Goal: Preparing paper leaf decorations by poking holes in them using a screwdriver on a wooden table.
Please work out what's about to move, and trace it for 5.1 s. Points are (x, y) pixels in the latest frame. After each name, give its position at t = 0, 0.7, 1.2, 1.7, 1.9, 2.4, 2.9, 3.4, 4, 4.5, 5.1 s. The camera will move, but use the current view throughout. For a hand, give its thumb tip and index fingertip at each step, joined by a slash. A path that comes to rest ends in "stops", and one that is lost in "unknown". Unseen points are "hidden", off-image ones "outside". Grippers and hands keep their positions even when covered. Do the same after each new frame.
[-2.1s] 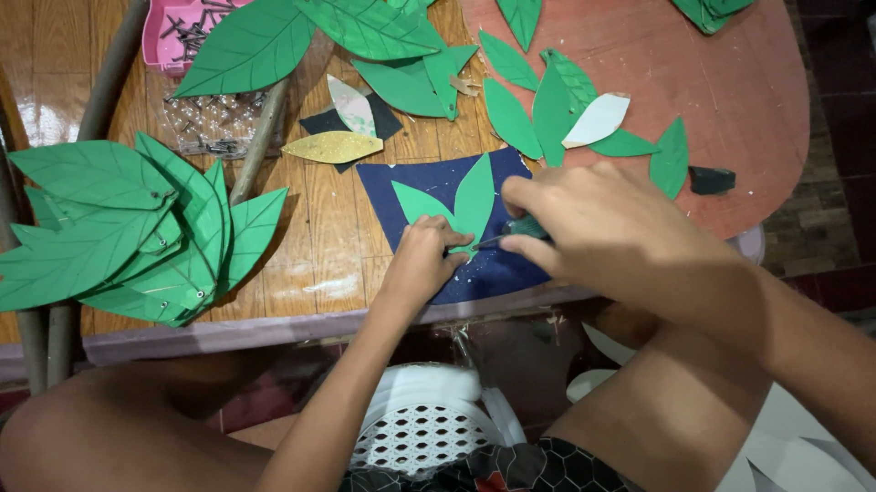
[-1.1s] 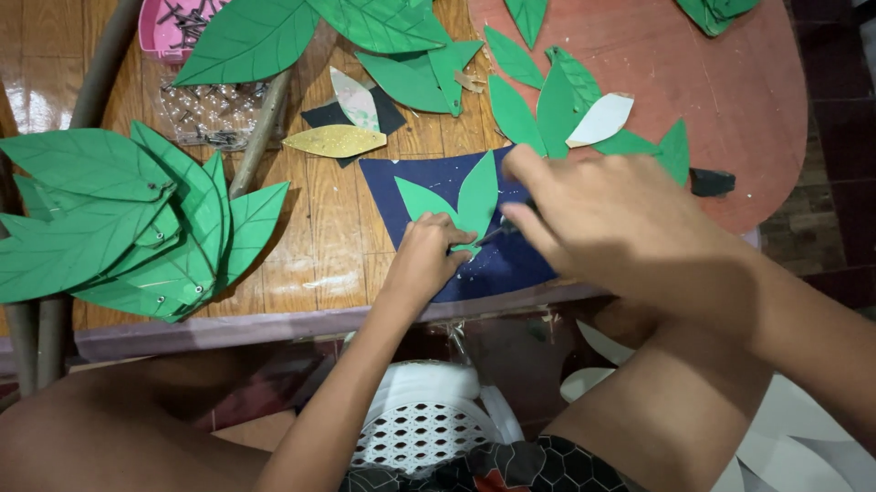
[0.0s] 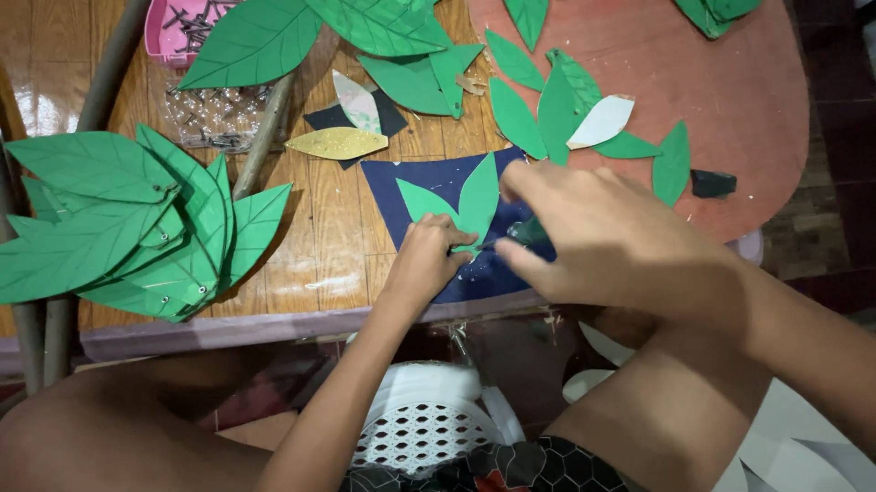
green-handled screwdriver: (524, 234) (529, 227) (522, 222) (495, 216) (508, 219) (506, 229) (518, 225) (532, 234) (514, 231) (507, 231) (531, 231)
right hand: (501, 256)/(520, 221) (509, 230)/(540, 227) (490, 231)/(548, 207) (488, 237)/(496, 204) (482, 236)/(529, 209) (500, 234)/(488, 211) (508, 244)/(503, 200) (516, 233)/(542, 236) (511, 238)/(524, 217) (507, 241)/(504, 207) (509, 248)/(526, 215)

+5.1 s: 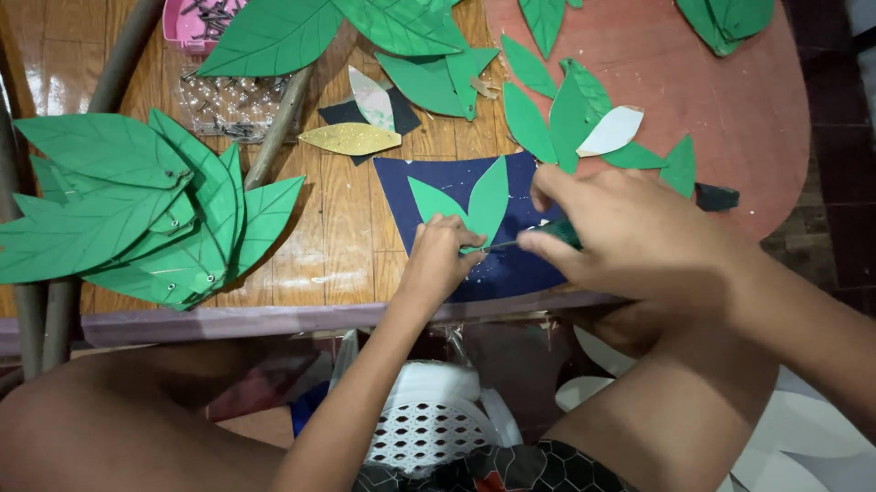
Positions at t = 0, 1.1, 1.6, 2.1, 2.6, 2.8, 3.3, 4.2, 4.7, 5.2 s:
green-handled screwdriver: (550, 232) (526, 223) (534, 202) (530, 217) (535, 226) (532, 233) (546, 235) (541, 220) stops
right hand: (528, 248)/(545, 217) (522, 208)/(561, 190) (513, 209)/(552, 185) (526, 226)/(529, 202) (510, 231)/(548, 221) (545, 252)/(535, 204) (519, 248)/(551, 238) (522, 223)/(535, 207) (510, 225)/(560, 214) (519, 222)/(553, 210)

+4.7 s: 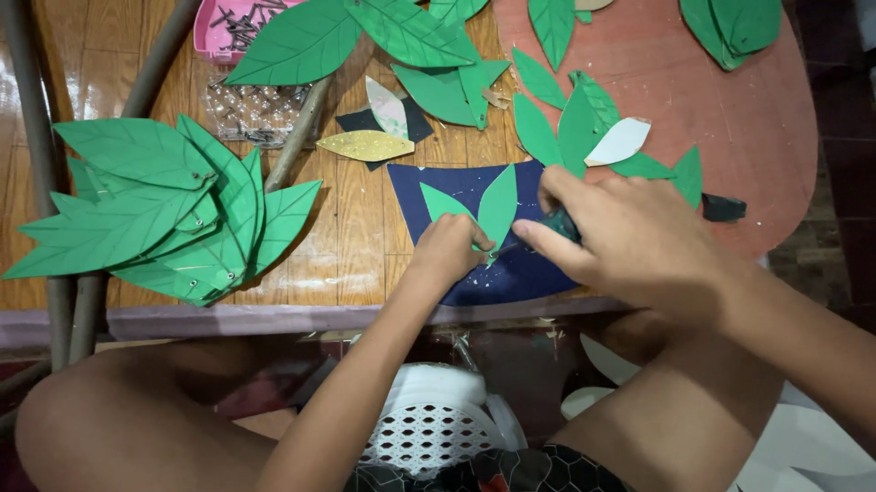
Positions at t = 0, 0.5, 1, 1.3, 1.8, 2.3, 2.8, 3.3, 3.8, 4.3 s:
green-handled screwdriver: (554, 224) (555, 226) (540, 235) (530, 238) (533, 235) (537, 249) (519, 233) (526, 238) (529, 238) (534, 240)
right hand: (519, 229)/(567, 219) (528, 227)/(561, 216) (590, 267)/(550, 249) (529, 254)/(577, 234) (528, 251)/(560, 217) (525, 260)/(575, 253) (519, 256)/(552, 226) (533, 250)/(535, 233) (524, 262)/(558, 237) (542, 256)/(566, 224)

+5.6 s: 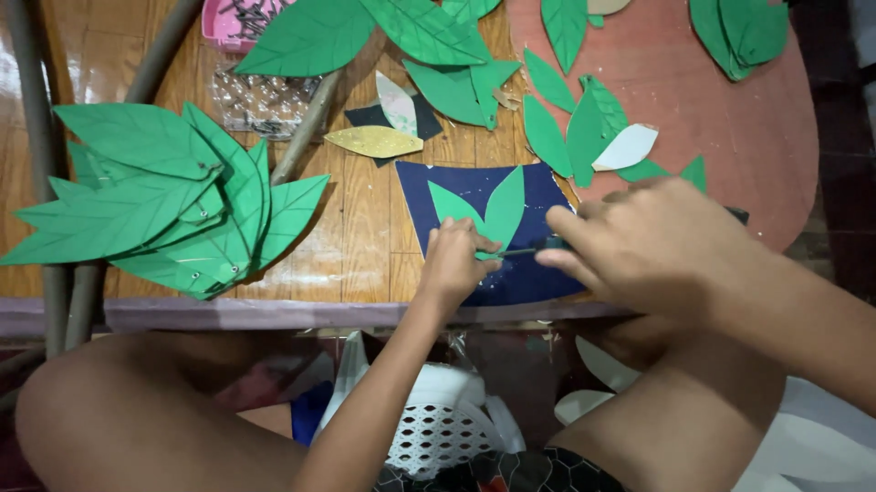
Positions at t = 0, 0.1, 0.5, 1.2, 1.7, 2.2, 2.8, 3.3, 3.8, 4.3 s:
right hand: (544, 253)/(591, 239) (553, 269)/(584, 238) (554, 270)/(563, 248) (553, 256)/(596, 236) (571, 273)/(567, 254) (562, 282)/(567, 228) (550, 248)/(585, 220) (555, 256)/(596, 238) (612, 311)/(577, 272) (557, 259)/(580, 261)

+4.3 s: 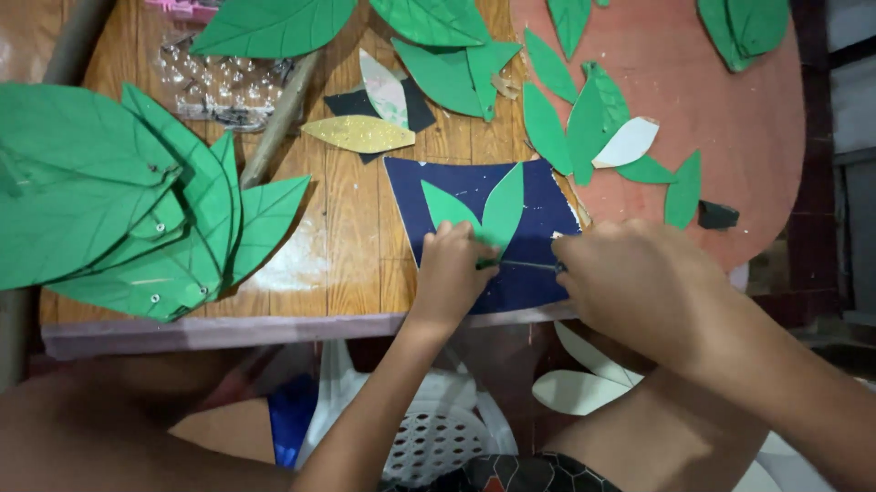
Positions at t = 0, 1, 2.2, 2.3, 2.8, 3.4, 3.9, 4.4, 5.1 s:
green-handled screwdriver: (558, 268) (534, 294) (555, 271) (558, 273) (570, 272) (568, 256) (566, 263) (556, 282) (567, 279)
left hand: (496, 265)/(496, 253) (491, 275)/(475, 250) (492, 274)/(494, 246) (491, 274)/(493, 246) (493, 273)/(493, 247) (491, 272)/(493, 245) (493, 273)/(498, 247) (491, 274)/(494, 251) (479, 263)/(492, 260)
right hand: (567, 278)/(592, 281) (517, 235)/(567, 312) (620, 296)/(601, 293) (646, 300)/(611, 294) (581, 294)/(576, 265) (549, 264)/(594, 233) (588, 270)/(573, 241) (564, 296)/(573, 281) (585, 283)/(586, 276)

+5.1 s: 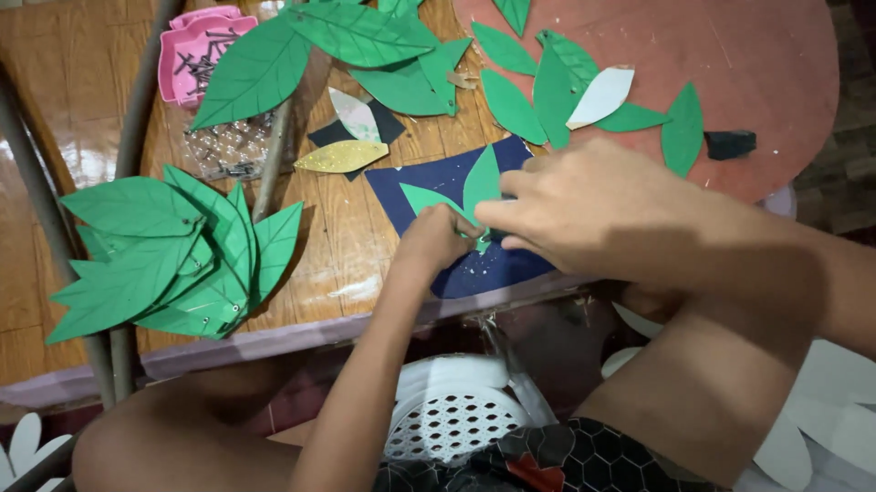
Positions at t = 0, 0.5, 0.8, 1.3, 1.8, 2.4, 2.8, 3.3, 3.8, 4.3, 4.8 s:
green-handled screwdriver: (494, 232) (498, 219) (488, 226) (478, 250) (505, 221) (484, 233) (502, 225) (501, 231) (506, 242) (508, 226) (509, 246)
left hand: (466, 245)/(480, 240) (470, 244)/(481, 245) (467, 244)/(478, 248) (461, 245)/(445, 243) (476, 244)/(481, 234) stops
right hand: (510, 233)/(513, 226) (486, 233)/(529, 202) (494, 255)/(497, 228) (467, 267)/(499, 227) (486, 240)/(524, 200) (539, 228)/(519, 233) (500, 240)/(532, 211) (528, 239)/(525, 218) (513, 256)/(531, 245) (553, 248)/(511, 248) (516, 260)/(529, 249)

